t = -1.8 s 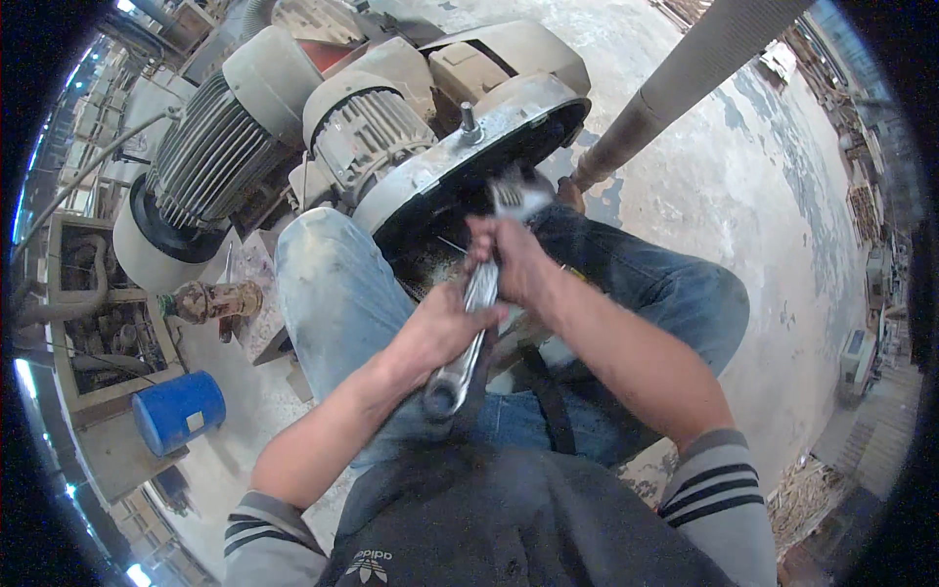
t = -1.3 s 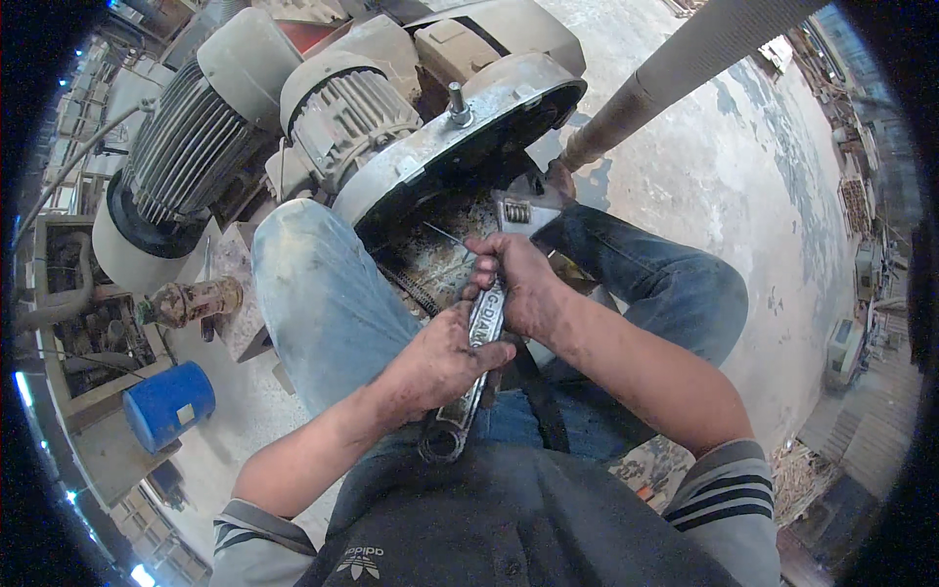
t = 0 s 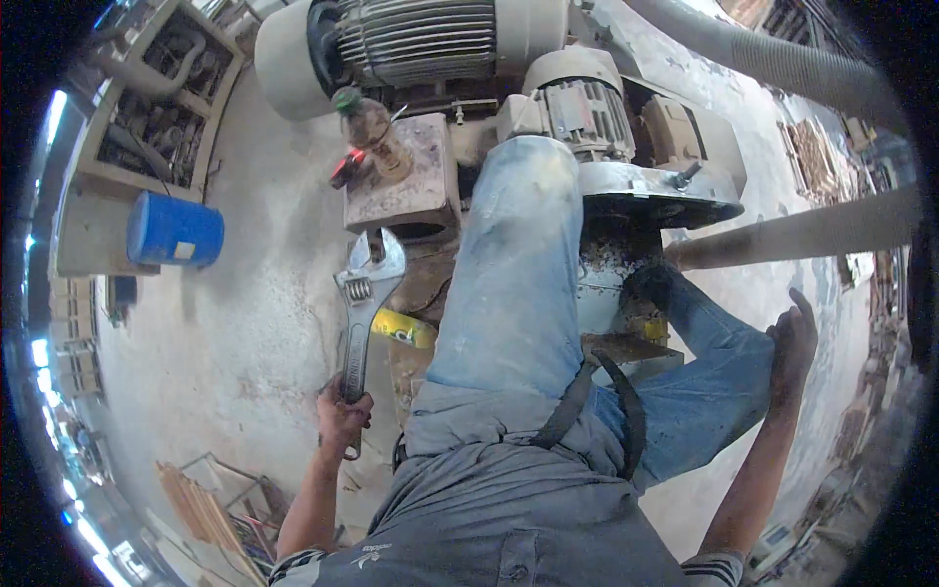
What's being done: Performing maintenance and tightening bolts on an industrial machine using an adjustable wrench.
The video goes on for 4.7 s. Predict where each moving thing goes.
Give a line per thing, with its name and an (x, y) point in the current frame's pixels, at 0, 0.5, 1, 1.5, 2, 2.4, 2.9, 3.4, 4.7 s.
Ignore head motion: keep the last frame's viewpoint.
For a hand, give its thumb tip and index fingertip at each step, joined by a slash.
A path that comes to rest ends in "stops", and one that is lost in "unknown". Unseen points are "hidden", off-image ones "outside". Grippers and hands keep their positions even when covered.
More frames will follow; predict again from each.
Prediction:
large silver adjustable wrench: (358, 330) (375, 322) (377, 302) (394, 320) (400, 350) (389, 288) (390, 232) (386, 228) (383, 228)
left hand: (366, 395)/(360, 391) (399, 370)/(392, 369) (400, 342)/(392, 345) (399, 369)/(394, 366) (410, 369)/(405, 378) (376, 281)/(391, 289) (372, 212)/(399, 225) (367, 218)/(394, 226) (364, 229)/(383, 230)
right hand: (796, 304)/(791, 289) (783, 308)/(783, 293) (781, 309)/(782, 295) (779, 311)/(780, 297) (776, 308)/(779, 295) (776, 307)/(778, 294) (774, 310)/(778, 296) (775, 311)/(775, 298) (788, 319)/(789, 305)

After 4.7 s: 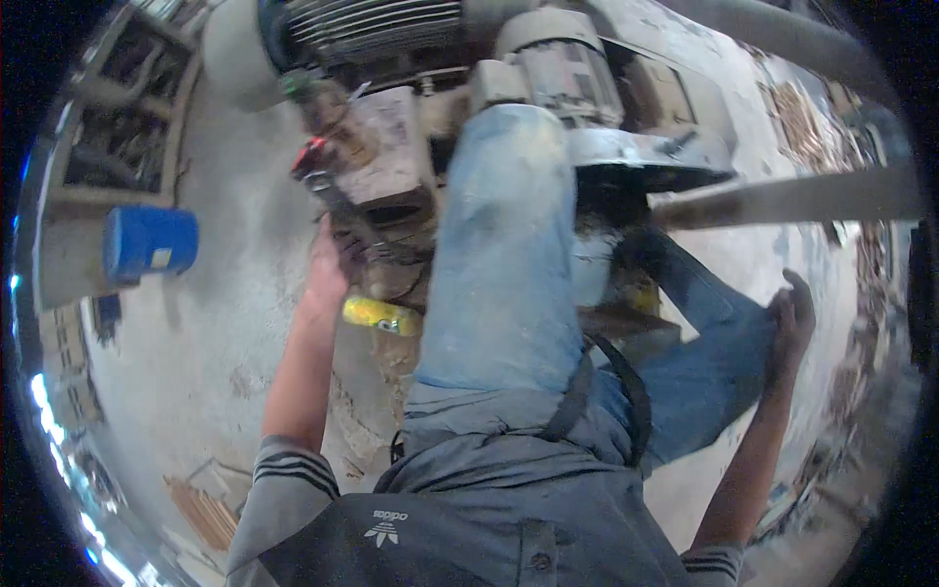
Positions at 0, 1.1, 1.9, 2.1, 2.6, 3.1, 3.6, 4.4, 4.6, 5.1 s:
thick round metal washer: hidden hidden (601, 258) (604, 266) (602, 266) (605, 239) (603, 234) (601, 227) (608, 240) (609, 240)
left hand: (329, 221)/(350, 219) (533, 132)/(535, 122) (593, 276)/(600, 267) (590, 277)/(595, 269) (603, 284)/(601, 268) (611, 251)/(605, 244) (546, 215)/(531, 201) (612, 243)/(600, 219) (611, 250)/(603, 215) (610, 250)/(607, 219)
right hand: (789, 290)/(788, 274) (817, 430)/(824, 410) (675, 345)/(671, 352) (652, 303)/(652, 304) (715, 288)/(711, 277) (684, 281)/(676, 272) (677, 295)/(670, 287) (676, 287)/(667, 280) stops

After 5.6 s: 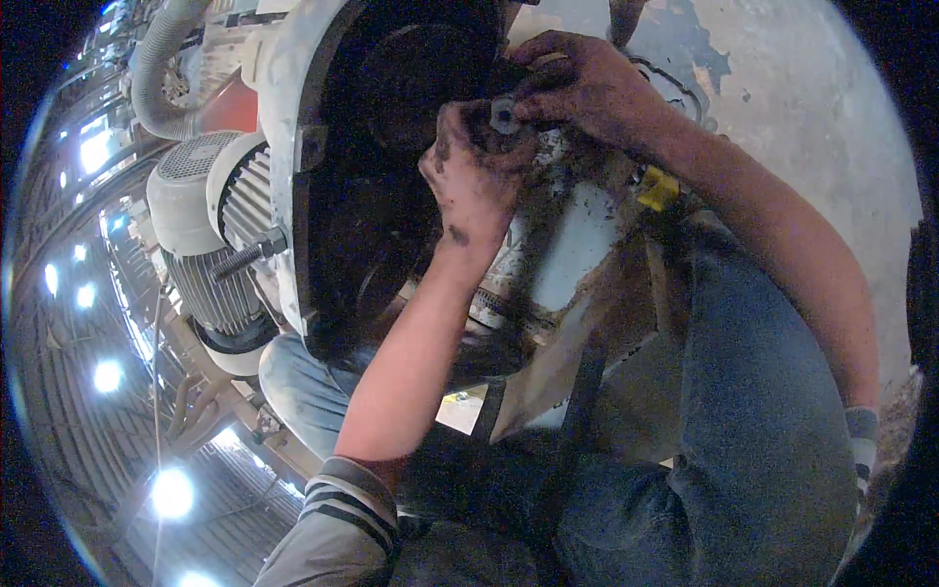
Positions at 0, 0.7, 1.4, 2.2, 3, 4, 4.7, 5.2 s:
thick round metal washer: (505, 114) (483, 286) (494, 284) (516, 222) (466, 130) (484, 158) (470, 159) (457, 118)
small metal bolt: hidden hidden hidden hidden hidden hidden (498, 150) (483, 101)
left hand: (525, 136)/(483, 110) (495, 304)/(463, 280) (510, 303)/(476, 273) (532, 239)/(513, 224) (446, 135)/(475, 146) (488, 185)/(493, 166) (478, 156)/(496, 145) (457, 123)/(479, 110)
right hand: (521, 111)/(518, 68) (463, 81)/(468, 54) (447, 90)/(455, 69) (455, 101)/(473, 94) (483, 130)/(491, 91) (496, 152)/(514, 110) (499, 161)/(483, 118) (498, 110)/(484, 59)

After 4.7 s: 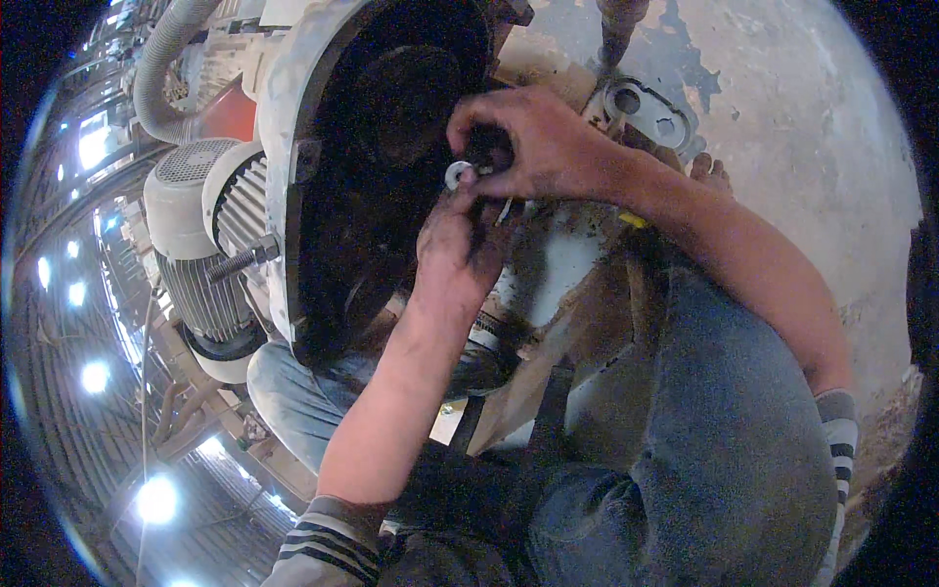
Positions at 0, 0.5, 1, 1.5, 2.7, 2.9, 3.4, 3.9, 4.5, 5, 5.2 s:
thick round metal washer: (459, 176) (448, 137) (443, 121) (439, 122) hidden hidden hidden hidden (474, 150) (485, 163) (489, 168)
small metal bolt: (486, 169) (472, 121) (461, 121) (450, 118) (443, 114) (435, 116) (440, 114) (444, 117) (485, 147) (515, 207) (524, 226)
left hand: (466, 174)/(485, 164) (447, 142)/(469, 129) (447, 136)/(459, 122) (432, 127)/(458, 109) (441, 131)/(453, 103) (458, 145)/(477, 120) (419, 135)/(446, 108) (430, 114)/(452, 94) (467, 161)/(461, 149) (494, 185)/(496, 189) (520, 224)/(519, 227)
right hand: (486, 179)/(472, 137) (487, 129)/(475, 80) (475, 123)/(474, 81) (464, 119)/(461, 83) (451, 110)/(456, 89) (442, 109)/(448, 87) (439, 110)/(446, 79) (455, 114)/(460, 74) (495, 148)/(492, 116) (512, 191)/(502, 150) (536, 228)/(525, 191)

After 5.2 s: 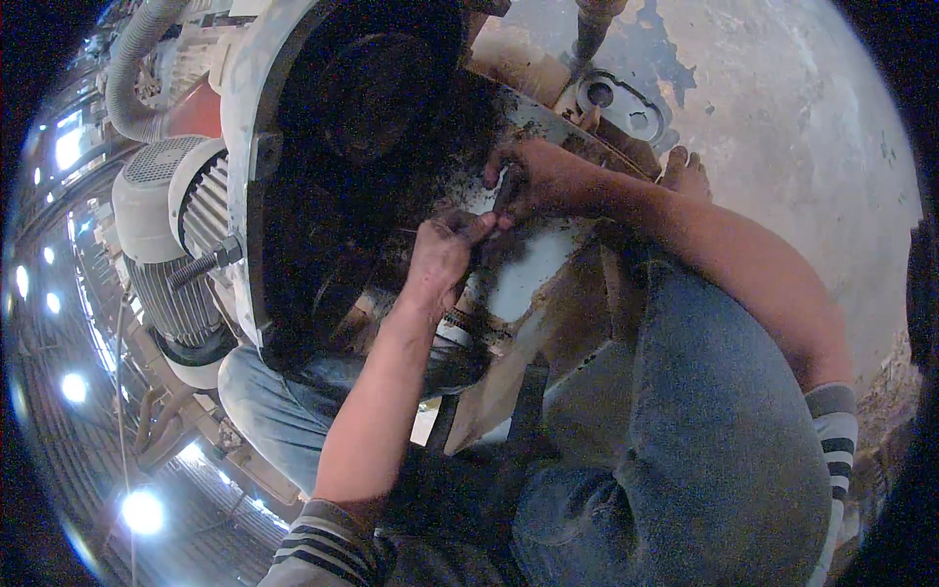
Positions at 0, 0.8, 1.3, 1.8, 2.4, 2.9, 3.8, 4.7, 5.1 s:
thick round metal washer: (460, 159) (476, 179) (466, 184) (471, 187) (470, 192) (466, 197) (487, 196) (494, 186) (505, 191)
small metal bolt: (496, 219) (500, 173) (502, 170) (503, 170) (501, 176) (494, 175) (510, 169) (515, 157) (525, 167)
left hand: (492, 217)/(491, 220) (490, 176)/(487, 174) (492, 173)/(477, 176) (496, 179)/(468, 185) (490, 185)/(464, 190) (493, 183)/(463, 195) (503, 180)/(476, 183) (508, 174)/(477, 181) (524, 179)/(495, 179)
right hand: (509, 220)/(497, 182) (509, 182)/(526, 145) (517, 170)/(514, 138) (500, 157)/(512, 118) (508, 151)/(510, 116) (506, 163)/(497, 124) (507, 152)/(497, 124) (507, 147)/(492, 122) (513, 149)/(494, 134)

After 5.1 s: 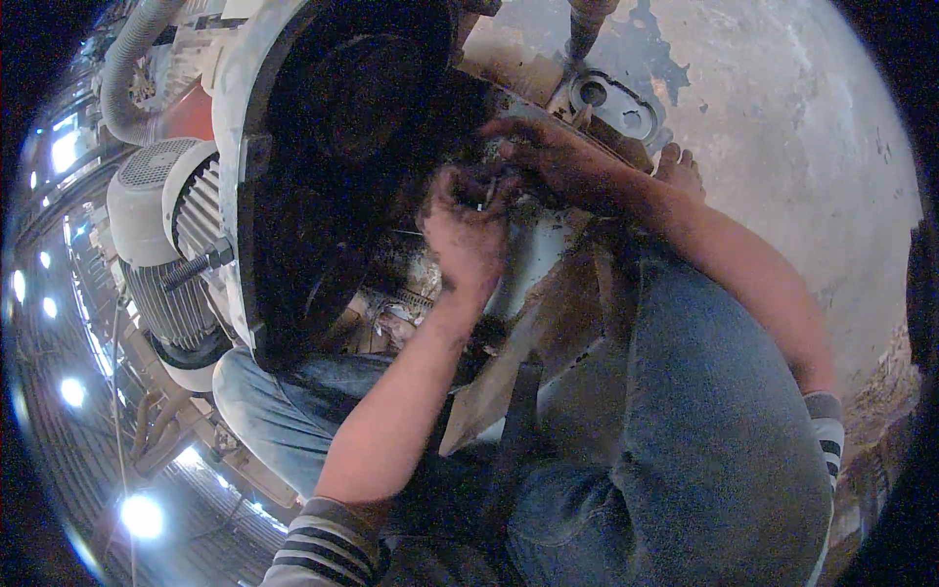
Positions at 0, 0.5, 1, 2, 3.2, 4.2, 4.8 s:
thick round metal washer: (489, 192) (479, 190) (474, 137) (489, 132) hidden hidden hidden
small metal bolt: (508, 167) (498, 165) (503, 156) (513, 137) hidden hidden hidden
left hand: (508, 179)/(478, 181) (502, 177)/(465, 177) (491, 136)/(462, 126) (498, 137)/(486, 127) (396, 144)/(376, 137) (426, 156)/(439, 143) (393, 340)/(393, 309)
right hand: (496, 150)/(477, 136) (502, 165)/(488, 135) (550, 124)/(549, 95) (526, 129)/(524, 77) (401, 104)/(425, 66) (388, 109)/(412, 88) (412, 95)/(418, 82)

